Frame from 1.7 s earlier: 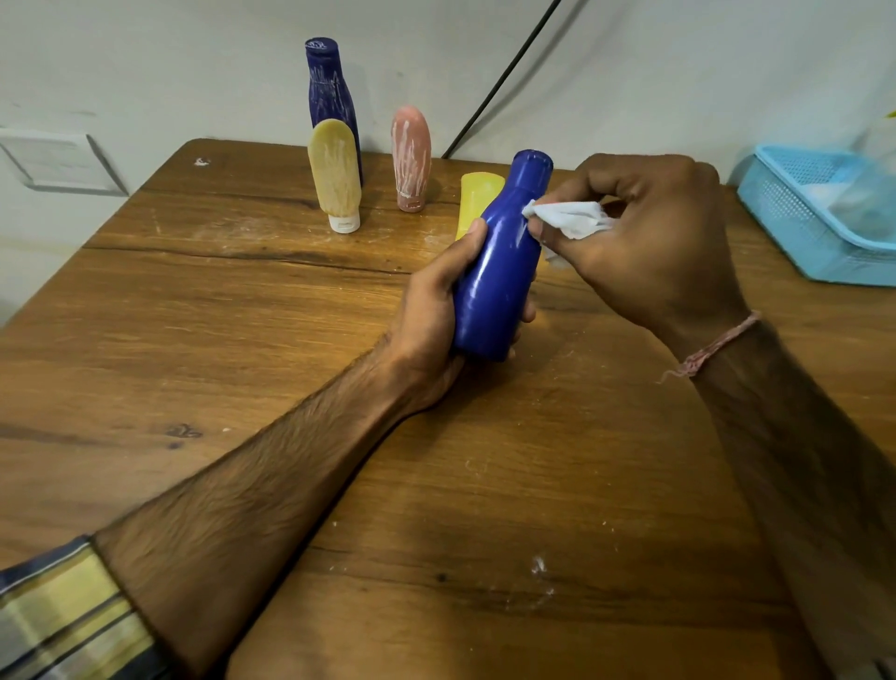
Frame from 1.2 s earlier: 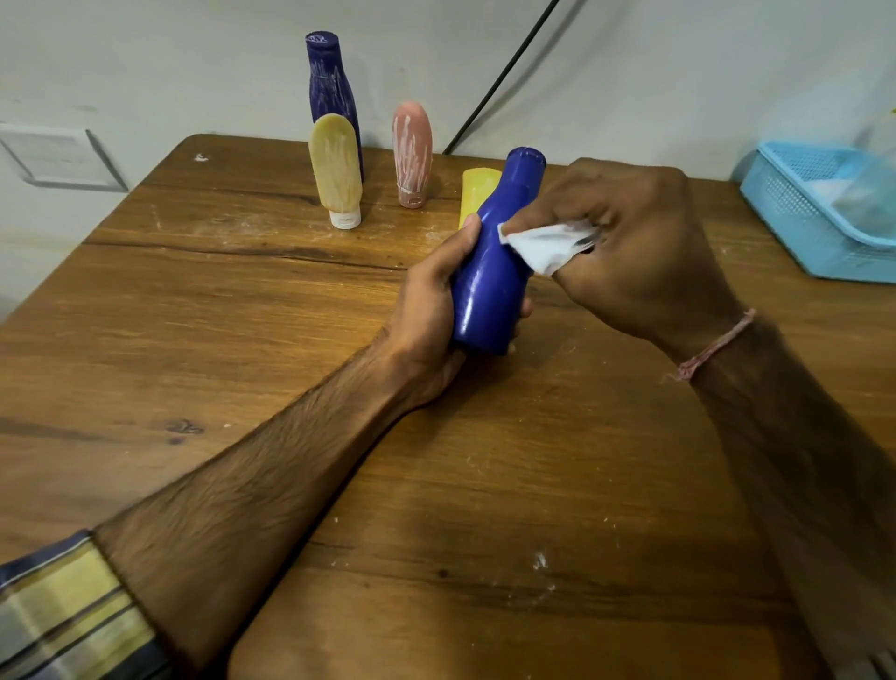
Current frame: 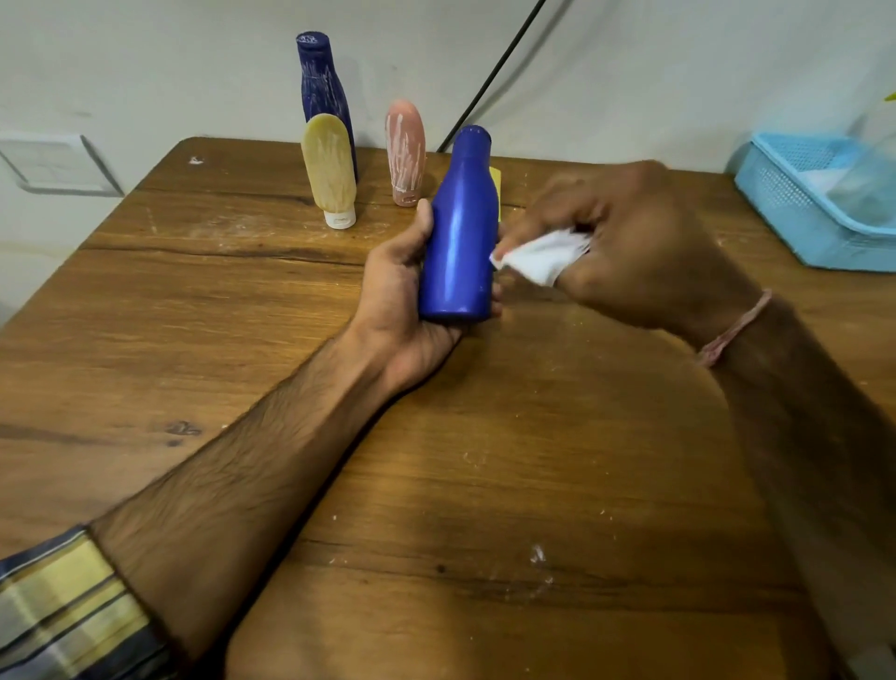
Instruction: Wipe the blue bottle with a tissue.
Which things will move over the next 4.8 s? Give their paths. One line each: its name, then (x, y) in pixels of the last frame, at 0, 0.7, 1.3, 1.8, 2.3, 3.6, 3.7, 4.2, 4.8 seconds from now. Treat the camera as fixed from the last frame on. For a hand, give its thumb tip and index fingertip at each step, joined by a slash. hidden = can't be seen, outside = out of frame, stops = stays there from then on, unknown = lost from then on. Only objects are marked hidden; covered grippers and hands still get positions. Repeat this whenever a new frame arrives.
plain blue bottle: (462, 229) (477, 236) (459, 225) (499, 233) (495, 242) (492, 262) (498, 263) (481, 224) (551, 213)
white tissue: (545, 258) (561, 182) (541, 223) (618, 147) (599, 188) (576, 236) (594, 237) (630, 317) (636, 311)
left hand: (438, 203)/(504, 232) (460, 223)/(530, 248) (478, 229)/(488, 208) (519, 273)/(505, 211) (517, 271)/(505, 210) (524, 288)/(523, 237) (522, 285)/(515, 236) (515, 262)/(482, 201) (581, 244)/(538, 192)
right hand: (523, 259)/(498, 238) (525, 189)/(524, 154) (521, 220)/(510, 198) (578, 139)/(566, 127) (563, 208)/(540, 172) (564, 245)/(514, 237) (585, 240)/(531, 229) (619, 307)/(599, 293) (616, 308)/(619, 281)

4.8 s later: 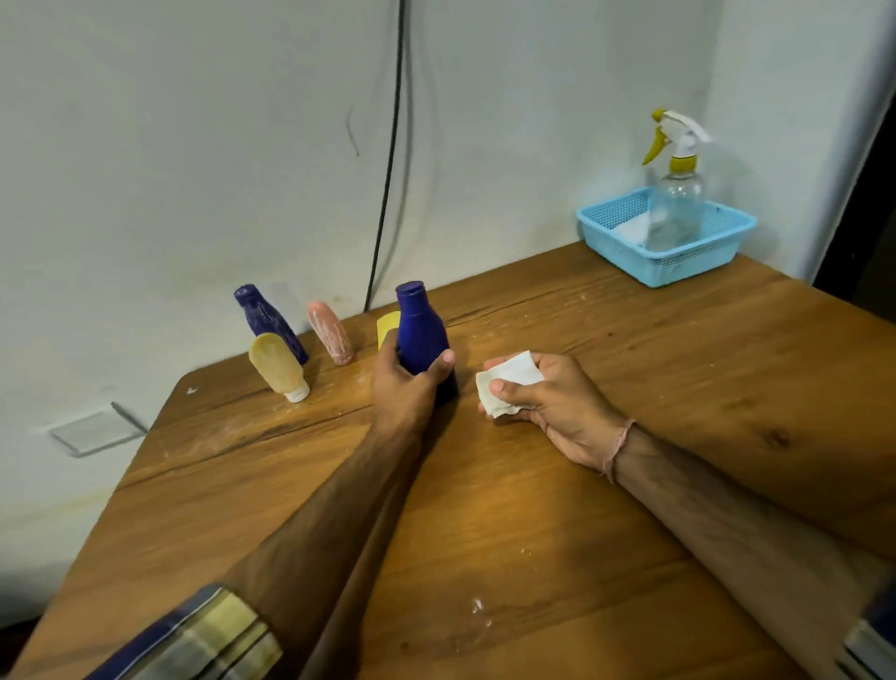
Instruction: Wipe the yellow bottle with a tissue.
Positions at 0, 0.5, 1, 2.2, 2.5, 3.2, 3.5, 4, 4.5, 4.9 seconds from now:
plain blue bottle: (423, 341) (472, 296) stops
white tissue: (508, 383) (508, 381) (513, 384) (471, 459) (415, 540) (423, 540) (423, 535) (426, 528) (427, 532) (435, 494)
yellow bottle with white cap: (279, 367) (279, 367) (279, 367) (323, 450) (337, 494) (347, 503) (346, 501) (351, 505) (360, 505) (365, 506)
left hand: (452, 352)/(415, 328) (503, 319)/(461, 301) (434, 336)/(401, 314) (373, 492)/(353, 470) (392, 541)/(385, 537) (397, 558)/(382, 572) stops
right hand: (493, 386)/(487, 367) (490, 379)/(490, 362) (496, 384)/(490, 369) (453, 470)/(445, 443) (388, 544)/(390, 522) (390, 543)/(403, 529) (386, 545)/(397, 524) (387, 533)/(399, 515) (385, 532)/(401, 516) (398, 496)/(414, 485)

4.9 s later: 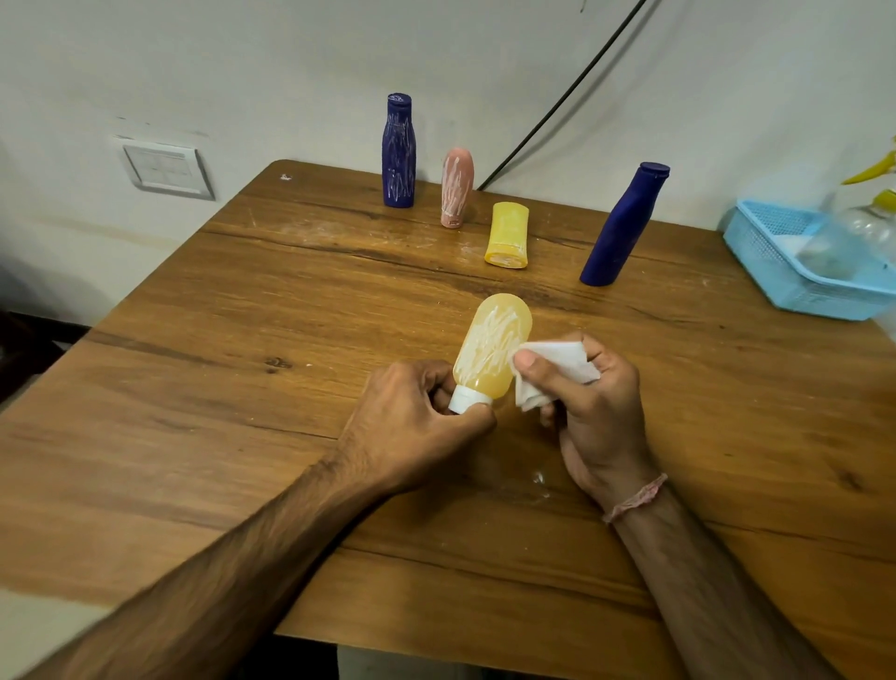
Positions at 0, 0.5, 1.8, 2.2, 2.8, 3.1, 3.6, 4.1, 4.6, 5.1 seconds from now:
white tissue: (553, 372) (552, 374) (552, 377) (554, 376) (539, 389) (559, 366) (578, 364) (578, 373) (584, 359) (587, 362)
yellow bottle with white cap: (491, 349) (492, 353) (499, 367) (500, 367) (495, 363) (499, 368) (513, 363) (513, 367) (511, 372) (514, 381)
left hand: (489, 404)/(465, 415) (488, 407)/(458, 419) (488, 411)/(454, 420) (488, 409)/(454, 420) (489, 411)/(452, 417) (487, 411)/(454, 417) (489, 408)/(483, 384) (484, 403)/(483, 381) stops
right hand: (518, 356)/(533, 356) (516, 359)/(531, 355) (525, 354)/(538, 350) (513, 366)/(528, 360) (510, 364)/(526, 360) (519, 354)/(536, 351) (554, 339)/(564, 337) (547, 345)/(562, 346) (553, 344)/(565, 342) (556, 345)/(570, 343)

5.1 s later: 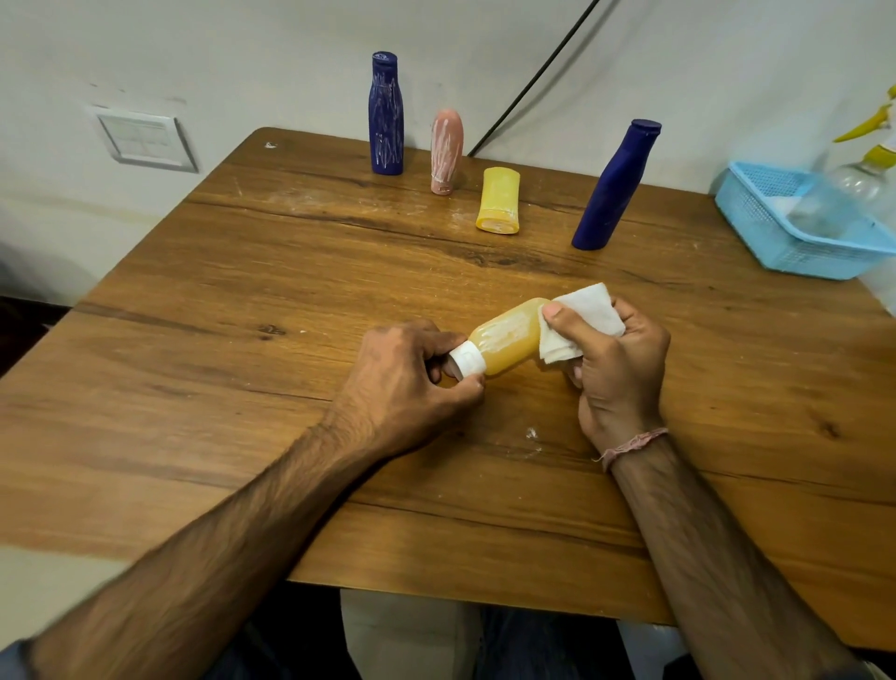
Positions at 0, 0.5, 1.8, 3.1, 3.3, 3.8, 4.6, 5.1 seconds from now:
white tissue: (578, 321) (568, 332) (534, 347) (543, 326) (531, 330) (560, 314) (509, 350) (544, 321)
yellow bottle with white cap: (505, 338) (506, 343) (504, 330) (501, 342) (495, 343) (503, 335) (485, 332) (496, 341)
right hand: (547, 305)/(561, 303) (540, 310)/(553, 306) (507, 329)/(520, 330) (500, 322)/(510, 317) (499, 320)/(510, 315) (536, 294)/(551, 293) (477, 342)/(486, 329) (516, 316)/(525, 303)

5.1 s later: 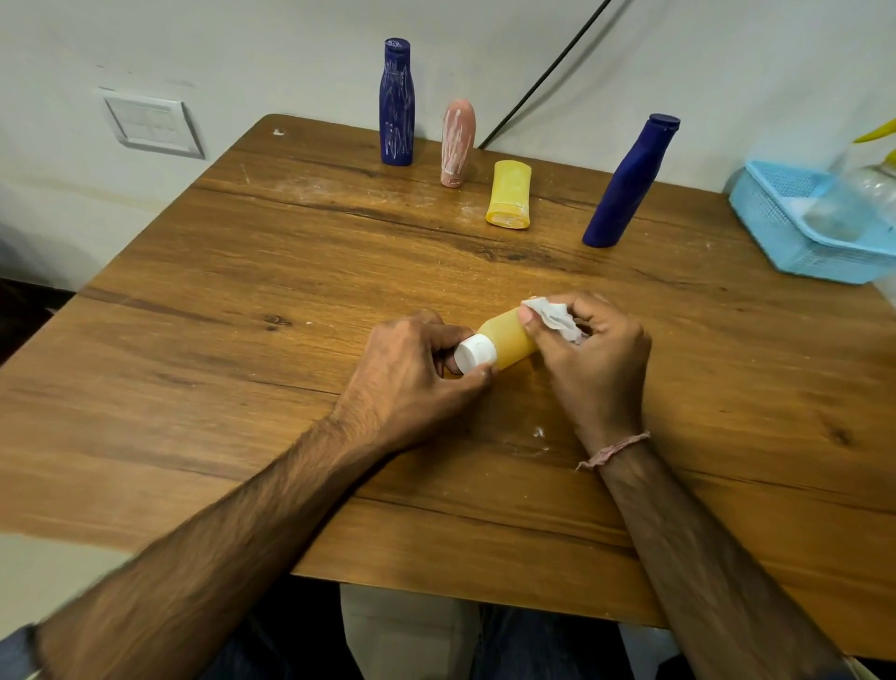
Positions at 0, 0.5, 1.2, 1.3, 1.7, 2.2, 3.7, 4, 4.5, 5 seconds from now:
white tissue: (554, 318) (553, 323) (564, 316) (545, 326) (585, 311) (543, 321) (547, 313) (504, 340) (597, 302) (548, 320)
yellow bottle with white cap: (505, 338) (507, 339) (509, 336) (504, 338) (508, 331) (498, 331) (496, 326) (484, 316) stops
left hand: (489, 360)/(485, 329) (489, 358)/(483, 325) (490, 357)/(480, 331) (488, 355)/(479, 334) (489, 353)/(463, 305) (484, 339)/(460, 315) (488, 349)/(464, 314) (483, 334)/(467, 325) (458, 303)/(455, 292) (471, 327)/(443, 310)
right hand: (526, 313)/(536, 299) (533, 311)/(542, 299) (547, 310)/(553, 293) (528, 321)/(530, 300) (567, 294)/(579, 286) (533, 300)/(534, 303) (532, 301)/(541, 287) (488, 326)/(493, 313) (588, 281)/(587, 295) (536, 318)/(539, 293)

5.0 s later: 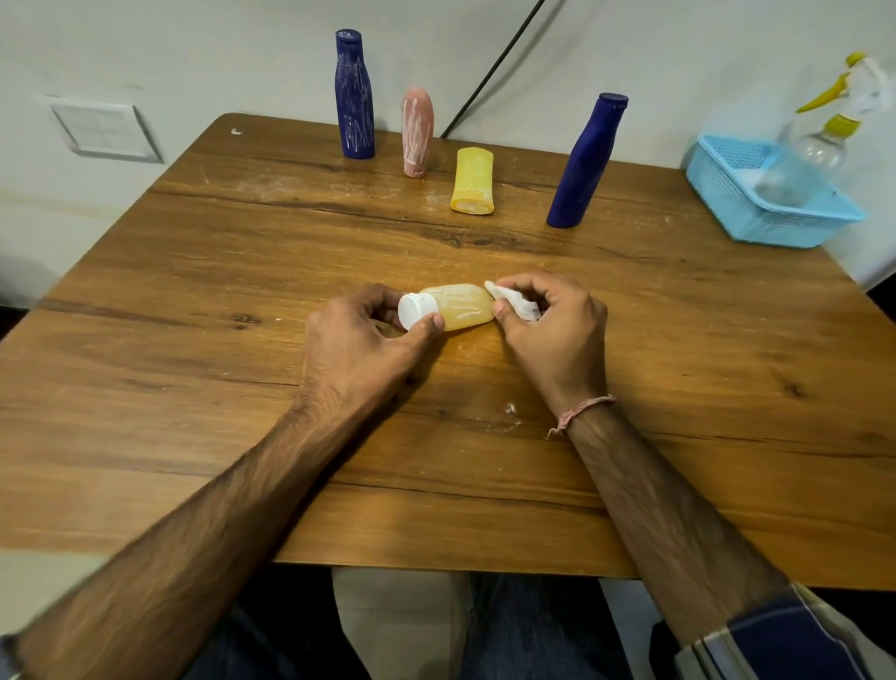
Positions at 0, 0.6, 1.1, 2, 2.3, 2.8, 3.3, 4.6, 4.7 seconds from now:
white tissue: (514, 300) (501, 324) (498, 316) (476, 330) (462, 333) (471, 326) (513, 312) (500, 290) (499, 288)
left hand: (438, 311)/(411, 297) (440, 314)/(415, 299) (450, 323)/(421, 301) (447, 333)/(424, 312) (443, 334)/(426, 315) (447, 341)/(426, 317) (448, 347)/(426, 314) stops
right hand: (502, 299)/(503, 275) (482, 324)/(475, 303) (494, 315)/(482, 293) (454, 333)/(457, 315) (451, 327)/(453, 312) (457, 326)/(457, 317) (491, 311)/(491, 300) (512, 284)/(482, 270) (505, 288)/(474, 273)

